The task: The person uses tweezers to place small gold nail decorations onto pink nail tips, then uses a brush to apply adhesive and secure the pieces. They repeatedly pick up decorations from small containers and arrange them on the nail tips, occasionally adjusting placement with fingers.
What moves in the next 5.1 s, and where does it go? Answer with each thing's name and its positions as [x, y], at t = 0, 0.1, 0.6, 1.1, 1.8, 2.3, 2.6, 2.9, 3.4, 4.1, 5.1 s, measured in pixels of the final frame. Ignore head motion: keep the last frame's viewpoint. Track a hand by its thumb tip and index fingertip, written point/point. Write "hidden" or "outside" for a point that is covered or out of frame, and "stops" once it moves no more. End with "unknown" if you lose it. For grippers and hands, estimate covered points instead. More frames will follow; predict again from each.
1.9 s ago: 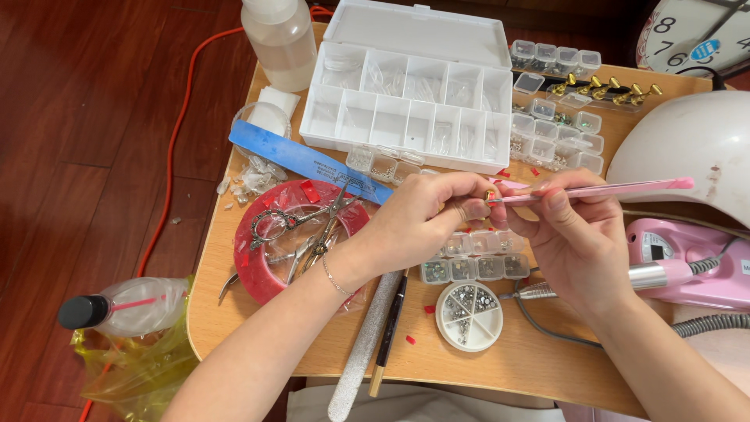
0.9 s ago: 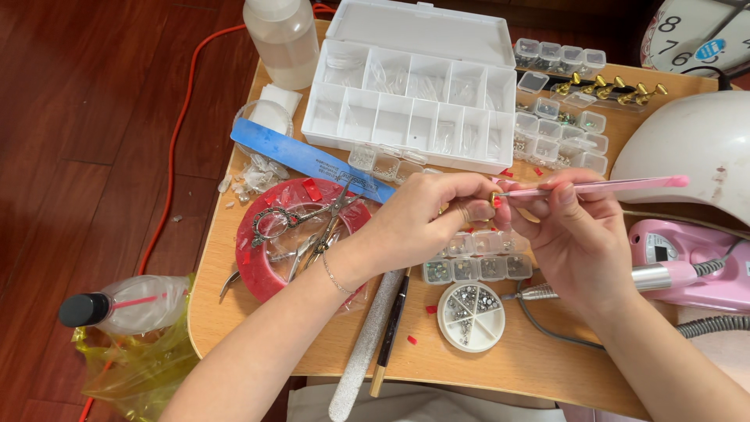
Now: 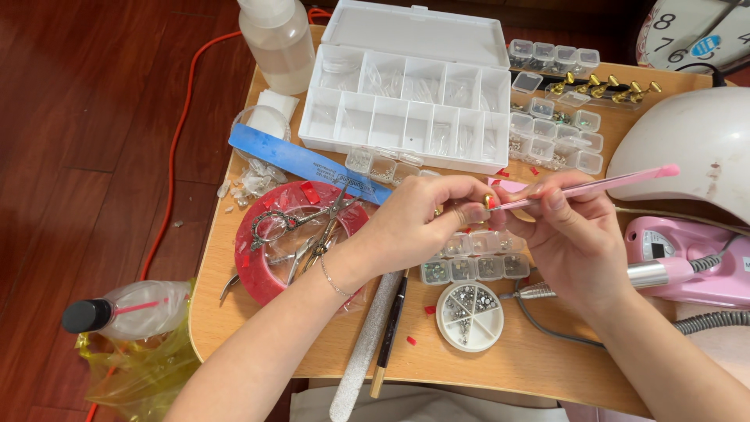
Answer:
pink tweezers: [586, 189] [592, 185] [597, 191] [595, 192] [592, 193] [589, 182] [596, 192] [596, 203] [595, 210] [588, 188] [591, 189]
left hand: [485, 211]/[499, 223] [494, 215]/[507, 219] [493, 215]/[480, 205] [493, 217]/[479, 206] [491, 218]/[478, 208] [493, 210]/[486, 207] [494, 209]/[485, 206] [494, 209]/[486, 205] [493, 210]/[483, 206] [495, 212]/[483, 209] [484, 214]/[471, 214]
right hand: [548, 195]/[537, 194] [561, 189]/[546, 189] [557, 194]/[543, 188] [548, 198]/[538, 193] [544, 200]/[534, 197] [561, 186]/[538, 155] [551, 191]/[531, 185] [543, 199]/[531, 193] [540, 203]/[525, 197] [555, 185]/[533, 178] [549, 195]/[526, 192]

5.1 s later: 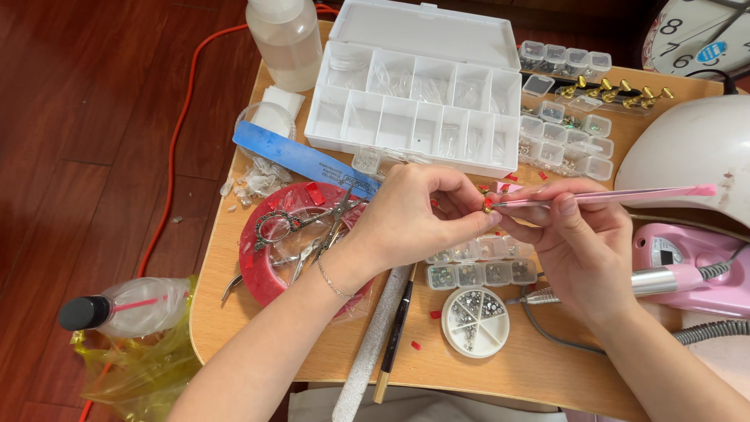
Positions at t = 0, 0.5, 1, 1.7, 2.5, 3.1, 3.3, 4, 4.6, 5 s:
pink tweezers: [605, 197] [610, 202] [607, 198] [608, 199] [646, 182] [659, 150] [640, 159] [554, 236] [551, 240] [546, 240]
gold nail tip stand: [487, 206] [488, 210] [488, 204] [488, 206] [477, 180] [467, 163] [456, 174] [418, 221] [421, 221] [426, 221]
left hand: [495, 219]/[481, 219] [497, 221]/[481, 223] [494, 217]/[482, 217] [496, 216]/[482, 219] [491, 191]/[473, 189] [478, 171]/[464, 167] [471, 183]/[447, 183] [408, 226]/[410, 224] [418, 231]/[412, 228] [432, 229]/[430, 195]
right hand: [562, 201]/[537, 198] [561, 202]/[540, 198] [560, 201]/[536, 195] [562, 199]/[540, 196] [581, 176]/[573, 176] [583, 171]/[566, 181] [588, 172]/[560, 189] [511, 217]/[513, 203] [512, 228]/[533, 210] [512, 227]/[533, 210]

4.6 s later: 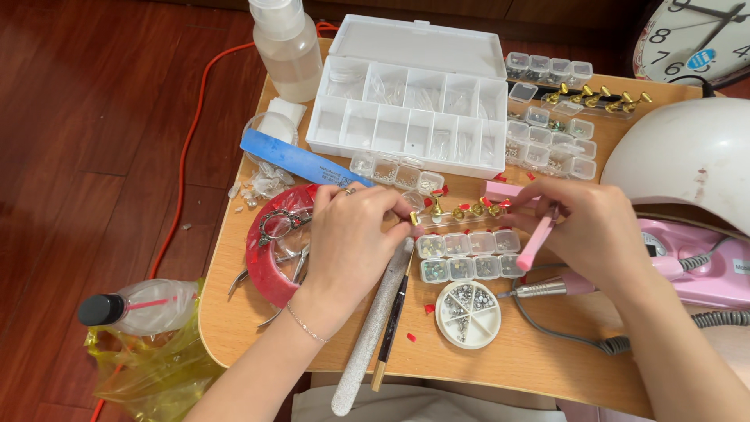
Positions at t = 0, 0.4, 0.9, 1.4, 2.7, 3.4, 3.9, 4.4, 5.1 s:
pink tweezers: [539, 234] [534, 235] [522, 239] [520, 237] [585, 281] [608, 246] [595, 209] [582, 189] [577, 201]
gold nail tip stand: [437, 207] [437, 207] [437, 207] [437, 209] [478, 193] [468, 190] [475, 210] stops
left hand: [413, 227]/[406, 224] [426, 225]/[422, 194] [422, 212]/[433, 189] [429, 192]/[431, 201] [472, 197]/[476, 194] [472, 196]/[471, 192] [473, 212]/[478, 206] [476, 212]/[477, 203] [460, 206]/[475, 203]
right hand: [503, 225]/[521, 207] [502, 223]/[521, 207] [504, 222]/[506, 200] [505, 217]/[504, 197] [497, 219]/[495, 194] [530, 203]/[525, 197] [532, 207]/[543, 184] [537, 192]/[533, 190] [525, 203]/[522, 202]

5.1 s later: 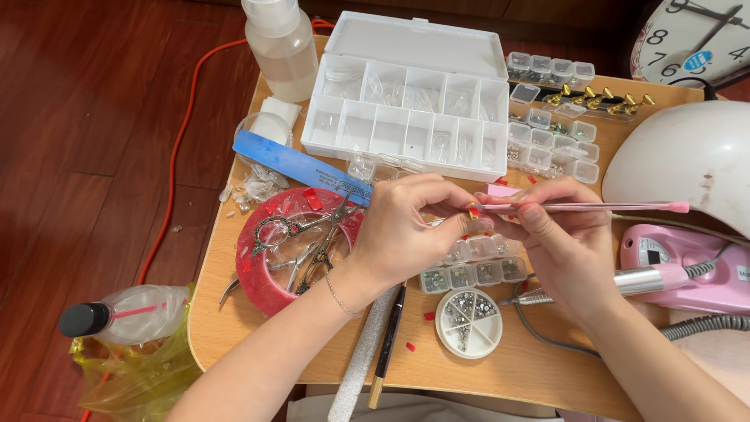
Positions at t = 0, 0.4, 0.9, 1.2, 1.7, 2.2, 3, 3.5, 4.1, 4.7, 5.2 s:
pink tweezers: [580, 207] [581, 211] [576, 202] [581, 203] [579, 205] [605, 188] [635, 160] [636, 150] [644, 149] [611, 179] [599, 191]
gold nail tip stand: [473, 212] [471, 214] [472, 212] [474, 216] [473, 216] [460, 198] [444, 222] [441, 224] hidden hidden hidden
gold nail tip stand: [459, 221] [459, 221] [459, 221] [459, 221] [459, 221] [459, 221] [459, 221] [459, 221] [464, 223] [485, 212] [482, 206]
left hand: [459, 212]/[475, 209] [453, 215]/[473, 211] [459, 215]/[470, 210] [467, 215]/[475, 213] [466, 216]/[471, 213] [472, 206]/[464, 199] [453, 232]/[443, 215] [466, 228]/[450, 211] [456, 225]/[459, 218] [481, 221]/[491, 208] [466, 209]/[487, 202]
right hand: [527, 209]/[523, 208] [522, 214]/[518, 215] [540, 210]/[530, 199] [536, 210]/[529, 203] [530, 211]/[525, 210] [551, 202]/[542, 199] [564, 181]/[565, 188] [561, 180]/[565, 184] [561, 181]/[565, 182] [566, 189]/[553, 187] [543, 197]/[535, 191]

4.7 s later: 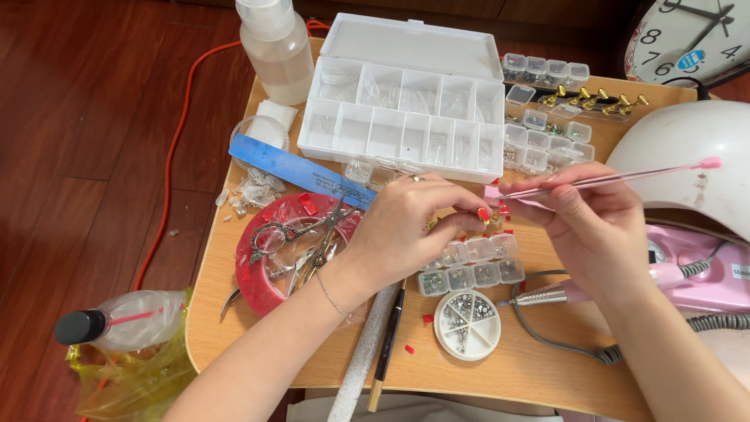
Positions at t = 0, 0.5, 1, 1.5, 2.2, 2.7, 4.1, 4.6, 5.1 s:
pink tweezers: [607, 181] [595, 192] [585, 200] [579, 211] [579, 214] [600, 192] [607, 213] [631, 188] [630, 211]
gold nail tip stand: [483, 215] [480, 209] [480, 204] [475, 210] [472, 211] [475, 207] [476, 213] [469, 206] [467, 211]
left hand: [478, 223]/[488, 210] [463, 211]/[484, 205] [471, 214]/[485, 204] [455, 218]/[480, 205] [454, 219]/[481, 206] [464, 202]/[481, 202] [472, 203]/[475, 205] [455, 205]/[458, 200] [458, 206]/[457, 206]
right hand: [563, 191]/[550, 189] [540, 199]/[532, 193] [531, 202]/[529, 194] [531, 214]/[527, 205] [524, 216]/[519, 211] [572, 192]/[554, 187] [543, 220]/[527, 213] [576, 202]/[563, 192] [548, 225]/[538, 204]

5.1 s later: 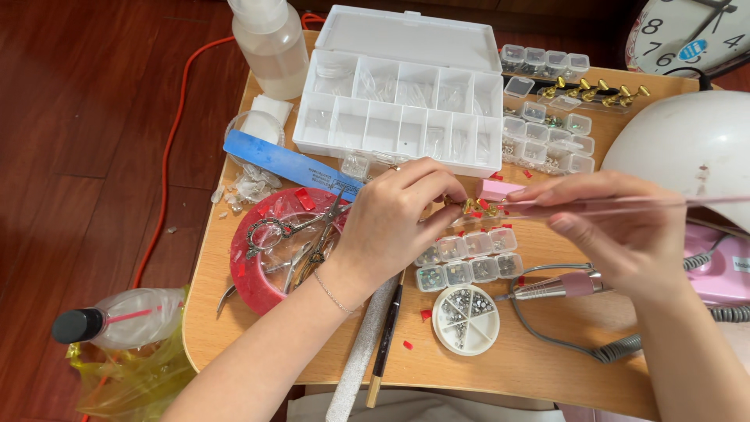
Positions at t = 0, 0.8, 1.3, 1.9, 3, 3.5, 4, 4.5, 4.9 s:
pink tweezers: [633, 205] [630, 181] [625, 133] [614, 144] [633, 160] [634, 156] [619, 170] [613, 183] [608, 185]
gold nail tip stand: [477, 212] [477, 212] [477, 212] [477, 212] [487, 213] [500, 204] [489, 188] stops
left hand: [457, 202]/[456, 201] [452, 200]/[456, 191] [477, 217]/[461, 200] [468, 217]/[457, 208] [472, 208]/[473, 204] [487, 208]/[505, 198] [482, 197]/[502, 184] [488, 200]/[497, 197] [489, 202]/[496, 194]
right hand: [549, 220]/[539, 199] [544, 216]/[535, 211] [564, 186]/[564, 194] [553, 187]/[551, 197] [556, 181]/[541, 178] [578, 158]/[549, 138] [565, 177]/[549, 177] [551, 185]/[538, 180] [548, 188]/[537, 185]

